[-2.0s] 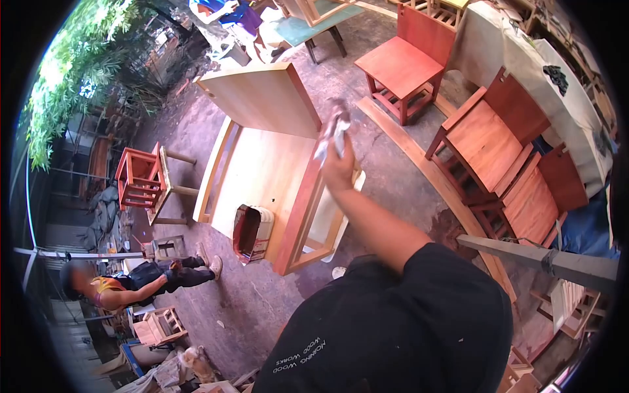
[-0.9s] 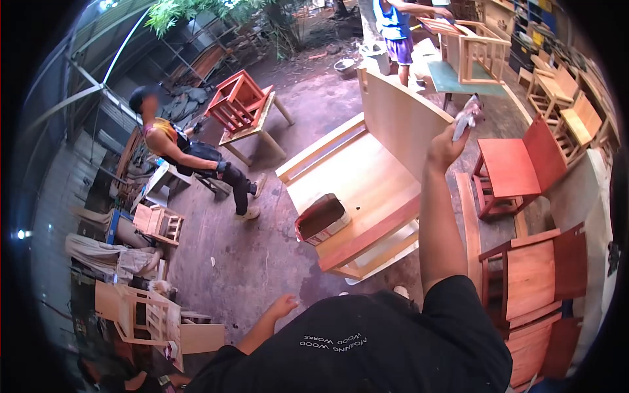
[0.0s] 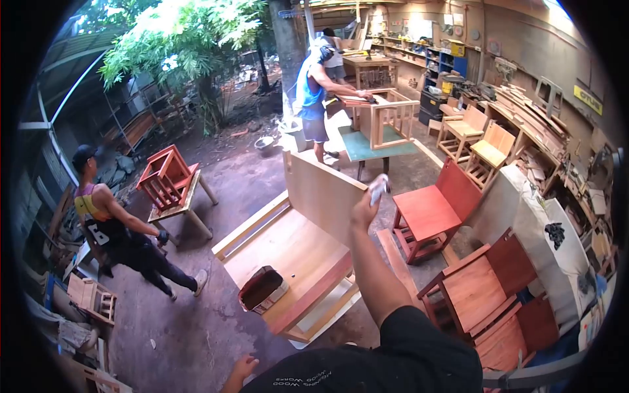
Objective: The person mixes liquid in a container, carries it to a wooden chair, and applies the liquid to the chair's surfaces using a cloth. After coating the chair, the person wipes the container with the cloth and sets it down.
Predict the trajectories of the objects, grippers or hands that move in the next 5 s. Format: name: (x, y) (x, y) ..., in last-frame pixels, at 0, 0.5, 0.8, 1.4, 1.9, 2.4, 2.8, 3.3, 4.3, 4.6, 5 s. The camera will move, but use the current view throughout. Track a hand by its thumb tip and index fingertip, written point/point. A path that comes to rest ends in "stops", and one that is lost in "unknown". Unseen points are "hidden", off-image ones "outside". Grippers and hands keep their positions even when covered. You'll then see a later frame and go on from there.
stained white rag: (378, 188) (394, 189) (420, 219) (427, 235) (425, 209) (431, 213) (427, 204) (404, 223) (300, 247) (292, 246) (305, 255)
left hand: (258, 360)/(253, 357) (259, 356)/(255, 350) (263, 352)/(263, 351) (281, 356)/(284, 354) (329, 313)/(325, 313) (354, 310)/(347, 309) (355, 320)/(348, 319) (316, 364)/(312, 362) (232, 298)/(241, 299) (243, 301)/(249, 302) (236, 303)/(241, 303)
right hand: (368, 194)/(375, 186) (392, 198)/(393, 190) (418, 229)/(418, 222) (425, 240)/(427, 232) (426, 217)/(423, 212) (432, 221)/(427, 216) (427, 211)/(423, 207) (408, 234)/(409, 221) (305, 254)/(301, 245) (300, 252)/(296, 241) (302, 261)/(301, 254)

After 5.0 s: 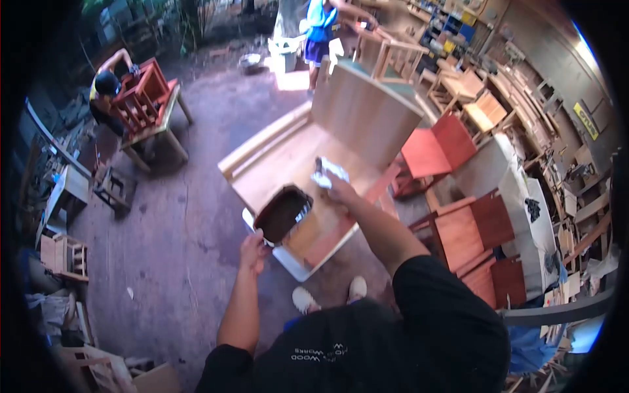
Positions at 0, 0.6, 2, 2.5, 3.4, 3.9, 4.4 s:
stained white rag: (327, 175) (313, 191) (351, 178) (388, 177) (276, 343) outside outside
cut plastic container of wood stain: (282, 215) (228, 255) (237, 256) (276, 286) outside outside outside
left hand: (259, 232)/(263, 232) (207, 279)/(211, 274) (211, 285)/(216, 278) (266, 324)/(262, 312) outside outside outside
right hand: (324, 181)/(321, 173) (306, 202)/(309, 194) (364, 184)/(353, 171) (400, 175)/(386, 164) (281, 341)/(273, 331) outside outside

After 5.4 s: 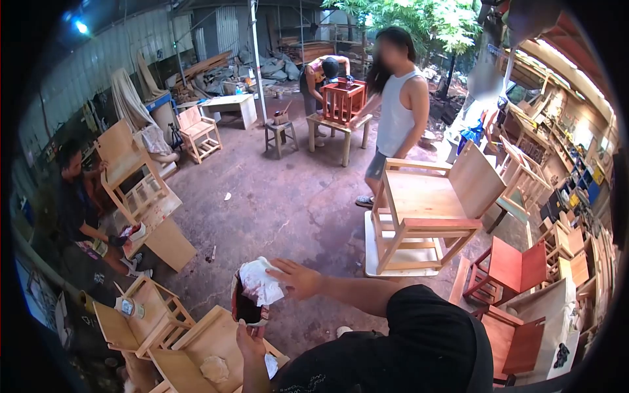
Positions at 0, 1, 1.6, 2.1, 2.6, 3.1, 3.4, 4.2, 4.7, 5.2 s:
stained white rag: (260, 280) (262, 286) (251, 296) (234, 311) (239, 325) stops
cut plastic container of wood stain: (250, 300) (257, 308) (247, 312) (231, 327) (237, 338) stops
clean white cloth: (270, 365) (270, 365) (270, 365) (270, 365) (270, 365) (270, 365) (270, 365) (259, 355) (269, 340) (250, 370)
left hand: (240, 321)/(245, 319) (256, 330)/(259, 325) (244, 333)/(245, 335) (229, 343)/(229, 344) (235, 351)/(236, 350) (233, 349)/(233, 347) (232, 351)/(232, 349) (234, 367)/(241, 362) (260, 340)/(268, 335) (245, 367)/(248, 371)
right hand: (290, 287)/(270, 270) (355, 78)/(350, 76) (307, 252)/(308, 255) (281, 316)/(293, 329) (294, 326)/(301, 338) (292, 333)/(300, 340) (275, 348)/(279, 347) (264, 357)/(260, 354) (261, 334)/(270, 334) (315, 330)/(312, 325)

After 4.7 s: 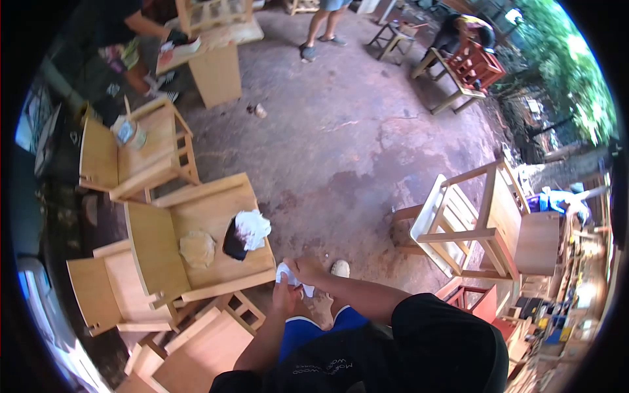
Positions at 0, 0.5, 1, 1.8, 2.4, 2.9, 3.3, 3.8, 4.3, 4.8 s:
clean white cloth: (292, 278) (240, 291) (232, 267) hidden hidden hidden hidden hidden hidden hidden
left hand: (280, 273)/(290, 268) (236, 285)/(235, 288) (234, 270)/(218, 268) (464, 74)/(461, 75) (493, 108)/(490, 109) (493, 136)/(492, 136) (532, 232)/(529, 237) (536, 292)/(531, 296) (528, 328)/(524, 329) (534, 311)/(532, 309)
right hand: (286, 266)/(295, 269) (344, 286)/(341, 275) (403, 213)/(384, 223) (474, 75)/(462, 72) (498, 171)/(496, 180) (518, 202)/(514, 208) (525, 235)/(521, 238) (535, 303)/(533, 304) (528, 347)/(525, 348) (536, 345)/(535, 345)

